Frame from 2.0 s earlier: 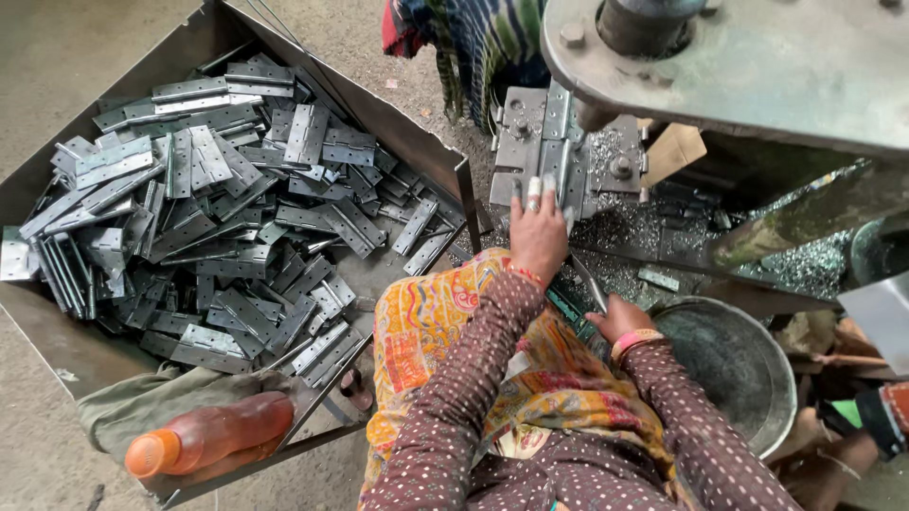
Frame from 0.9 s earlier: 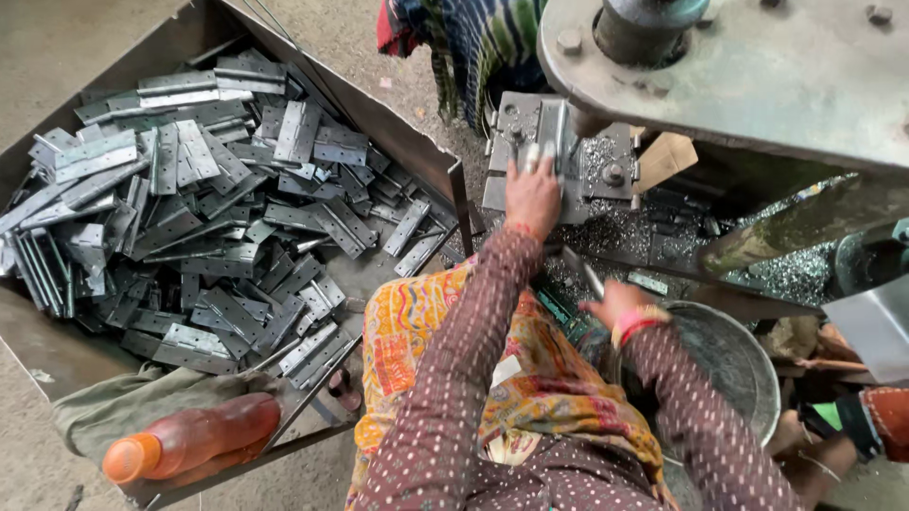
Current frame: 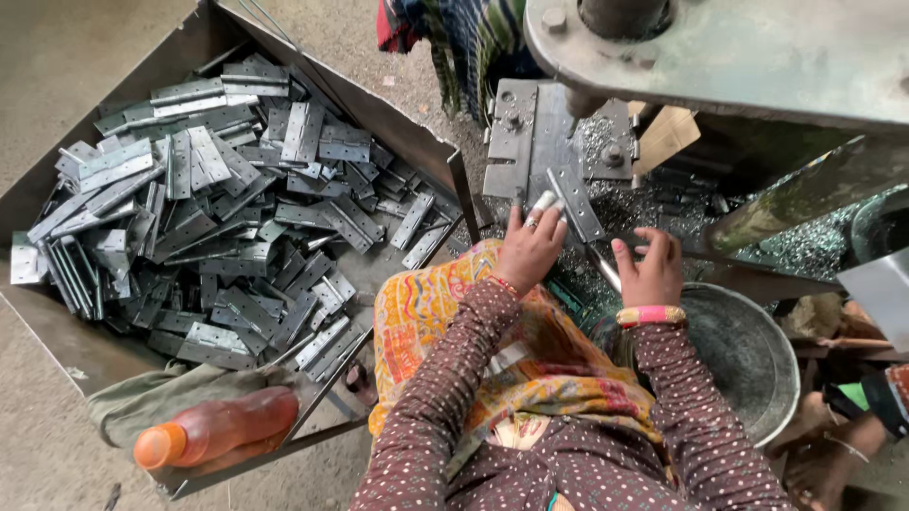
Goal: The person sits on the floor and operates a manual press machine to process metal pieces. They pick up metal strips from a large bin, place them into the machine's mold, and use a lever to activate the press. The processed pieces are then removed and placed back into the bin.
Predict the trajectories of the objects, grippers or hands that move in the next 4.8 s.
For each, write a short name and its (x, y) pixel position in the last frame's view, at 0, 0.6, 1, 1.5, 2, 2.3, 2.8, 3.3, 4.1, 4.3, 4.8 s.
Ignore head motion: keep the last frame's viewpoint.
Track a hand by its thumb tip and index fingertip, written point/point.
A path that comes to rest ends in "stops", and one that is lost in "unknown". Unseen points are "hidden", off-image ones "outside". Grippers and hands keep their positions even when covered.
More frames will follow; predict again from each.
metal press lever: (606, 270) (600, 265) (584, 282) (585, 279) (587, 270) (586, 270) (588, 272) (594, 286) (594, 269) stops
steel hinge: (574, 206) (541, 168) (557, 171) (555, 163) (551, 150) (550, 146) (548, 127) (552, 112) stops
steel hinge: (352, 224) (352, 224) (352, 224) (352, 224) (352, 224) (352, 224) (352, 224) (352, 224) (401, 183) (502, 167) (554, 181)
left hand: (560, 233)/(562, 219) (554, 198)/(523, 186) (552, 200)/(545, 191) (546, 207)/(541, 201) (549, 188)/(542, 183) (546, 196)/(542, 187) (550, 185)/(547, 184) (504, 177)/(503, 161) (406, 206)/(383, 181) (497, 181)/(490, 158) (550, 214)/(546, 200)
right hand: (614, 243)/(643, 235) (612, 249)/(637, 241) (576, 303)/(607, 308) (583, 304)/(601, 299) (586, 302)/(606, 295) (585, 298)/(610, 288) (586, 299)/(612, 287) (588, 310)/(608, 307) (585, 296)/(612, 290) stops

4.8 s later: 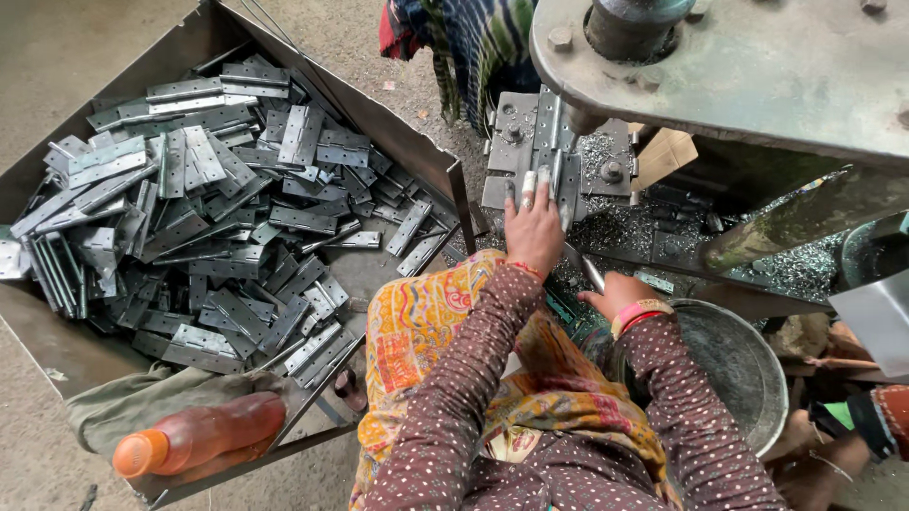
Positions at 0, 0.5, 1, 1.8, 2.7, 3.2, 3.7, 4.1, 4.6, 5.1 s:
metal press lever: (589, 270) (588, 266) (591, 278) (586, 297) (588, 265) (599, 274) (596, 273) (583, 288) (586, 273) (586, 275)
steel hinge: (557, 185) (556, 179) (556, 179) (557, 139) (559, 147) (566, 187) (529, 190) (556, 177) (552, 150) (555, 137)
left hand: (552, 217)/(548, 203) (553, 213)/(548, 203) (555, 226)/(551, 211) (557, 192)/(551, 189) (560, 200)/(554, 200) (573, 209)/(565, 207) (543, 219)/(525, 199) (557, 203)/(546, 198) (549, 185)/(544, 180) (555, 181)/(550, 178)
right hand: (583, 301)/(612, 295) (586, 298)/(611, 294) (587, 302)/(611, 295) (578, 313)/(600, 305) (599, 262)/(622, 253) (612, 252)/(645, 238) (607, 253)/(633, 243) (578, 314)/(608, 290) (585, 302)/(605, 285) (582, 304)/(604, 298)

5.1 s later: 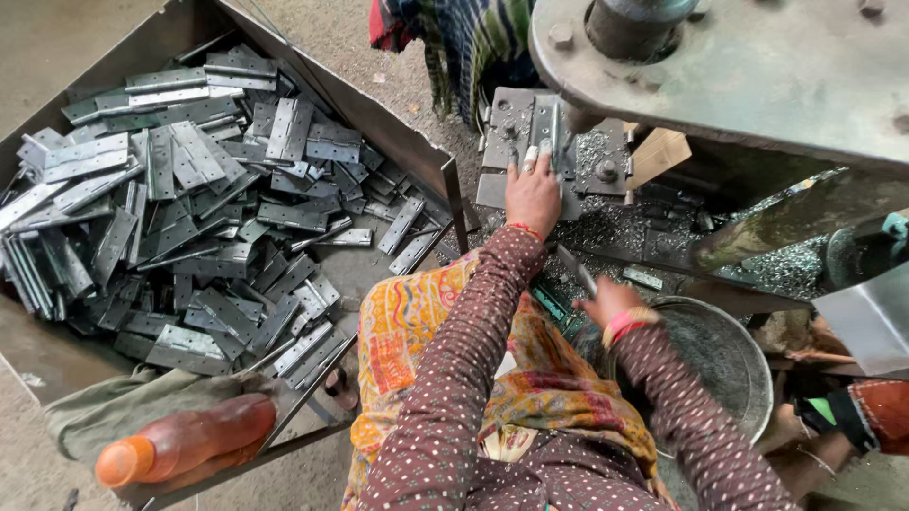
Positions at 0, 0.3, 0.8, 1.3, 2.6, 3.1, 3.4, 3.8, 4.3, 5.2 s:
steel hinge: (554, 136) (554, 133) (560, 119) stops
steel hinge: (291, 216) (291, 216) hidden hidden (288, 217) (516, 172) (535, 168) (529, 175) (561, 203) (554, 158)
left hand: (555, 182)/(549, 179) (551, 197)/(546, 193) (555, 187)/(553, 184) (313, 211)/(311, 191) (313, 237)/(316, 231) (496, 205)/(509, 182) (536, 202)/(514, 165) (528, 198)/(506, 161) (566, 240)/(549, 226) (554, 194)/(545, 187)
right hand: (578, 305)/(600, 298) (572, 313)/(597, 306) (579, 315)/(598, 308) (587, 307)/(615, 309) (585, 303)/(611, 299) (584, 305)/(611, 299) (584, 306)/(609, 300) (586, 305)/(611, 299) (583, 303)/(611, 295) (578, 317)/(600, 309)

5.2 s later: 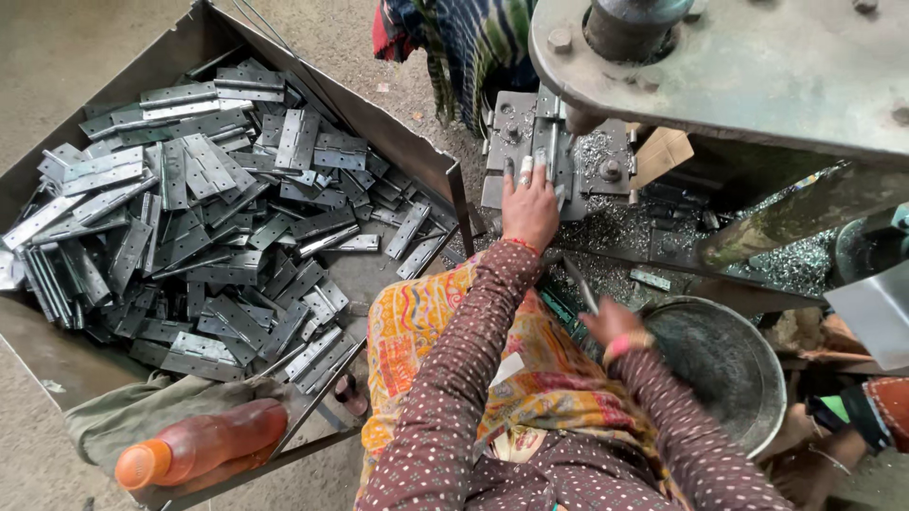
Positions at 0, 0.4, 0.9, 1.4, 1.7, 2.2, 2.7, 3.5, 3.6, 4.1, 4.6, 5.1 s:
metal press lever: (584, 288) (590, 258) (588, 264) (589, 267) (606, 273) (597, 276) (582, 293) (584, 286) (588, 273) (583, 275) (593, 287) (597, 278)
steel hinge: (552, 153) (556, 134) (554, 125) (554, 136) (574, 211) (531, 182) (555, 178) (553, 152) (552, 150) (551, 134) (548, 118) (548, 118)
left hand: (554, 190)/(545, 183) (553, 179)/(549, 175) (548, 172)/(543, 173) (554, 183)/(546, 185) (564, 242)/(565, 231) (557, 201)/(534, 186) (552, 209)/(545, 198) (550, 195)/(543, 197) (552, 191)/(547, 193) (550, 189)/(546, 188) (521, 182)/(521, 168) (314, 213)/(312, 199)
right hand: (581, 313)/(603, 305) (587, 291)/(613, 283) (586, 299)/(611, 291) (590, 281)/(612, 275) (607, 255)/(635, 243) (606, 259)/(631, 249) (574, 308)/(600, 297) (578, 314)/(601, 305) (584, 300)/(609, 290) (580, 300)/(605, 294) (585, 305)/(609, 302) (586, 304)/(613, 311)

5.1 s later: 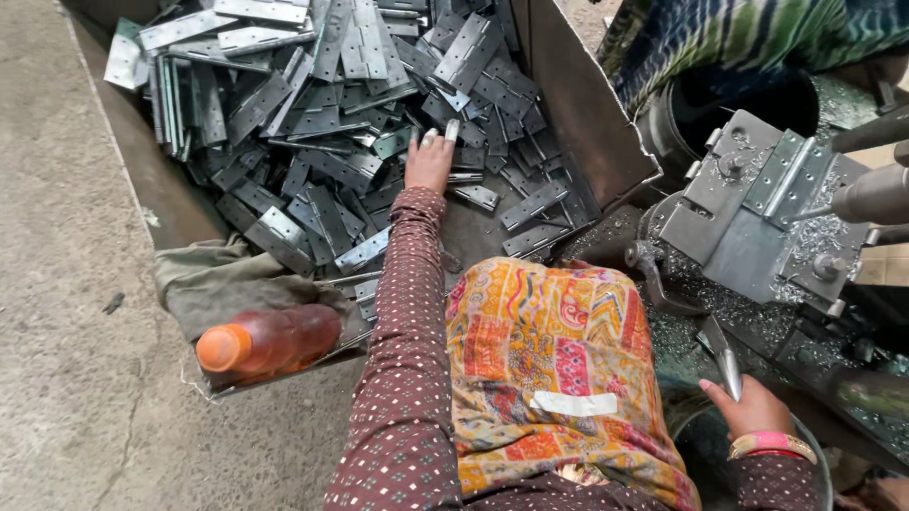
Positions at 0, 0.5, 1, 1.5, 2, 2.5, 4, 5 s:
metal press lever: (724, 361) (707, 349) (711, 345) (679, 360) (683, 362) (684, 351) (742, 364) (688, 348)
steel hinge: (452, 153) (523, 174) (748, 258) (757, 236) (757, 218) (774, 200) (740, 246) (759, 245)
left hand: (445, 152)/(449, 135) (504, 192)/(519, 173) (720, 296)/(712, 268) (729, 285)/(719, 272) (734, 262)/(727, 245) (745, 251)/(735, 242) (760, 302)/(761, 275) (725, 276)/(723, 261)
right hand: (700, 383)/(723, 400) (689, 372)/(712, 375) (690, 372)/(720, 378) (666, 377)/(682, 381) (671, 377)/(692, 384) (672, 371)/(695, 376) (771, 365)/(792, 366) (670, 375)/(703, 372)

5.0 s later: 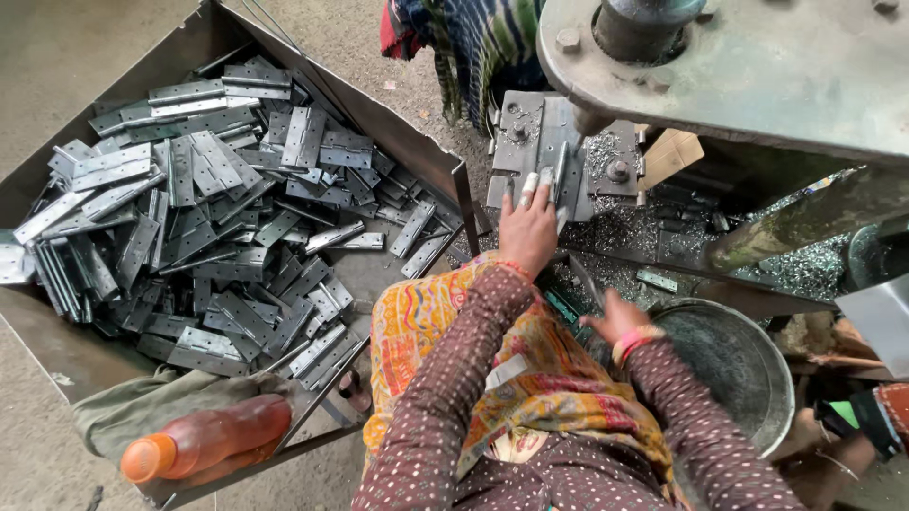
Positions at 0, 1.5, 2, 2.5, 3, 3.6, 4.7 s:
steel hinge: (561, 176) (555, 140) (561, 121) stops
steel hinge: (334, 236) (334, 236) (334, 236) (334, 236) (329, 237) (353, 226) (543, 180)
left hand: (552, 211)/(549, 200) (554, 200)/(551, 197) (558, 172)/(551, 181) (551, 176)/(555, 173) (320, 229)/(314, 214) (361, 242)/(349, 231) (516, 191)/(516, 173)

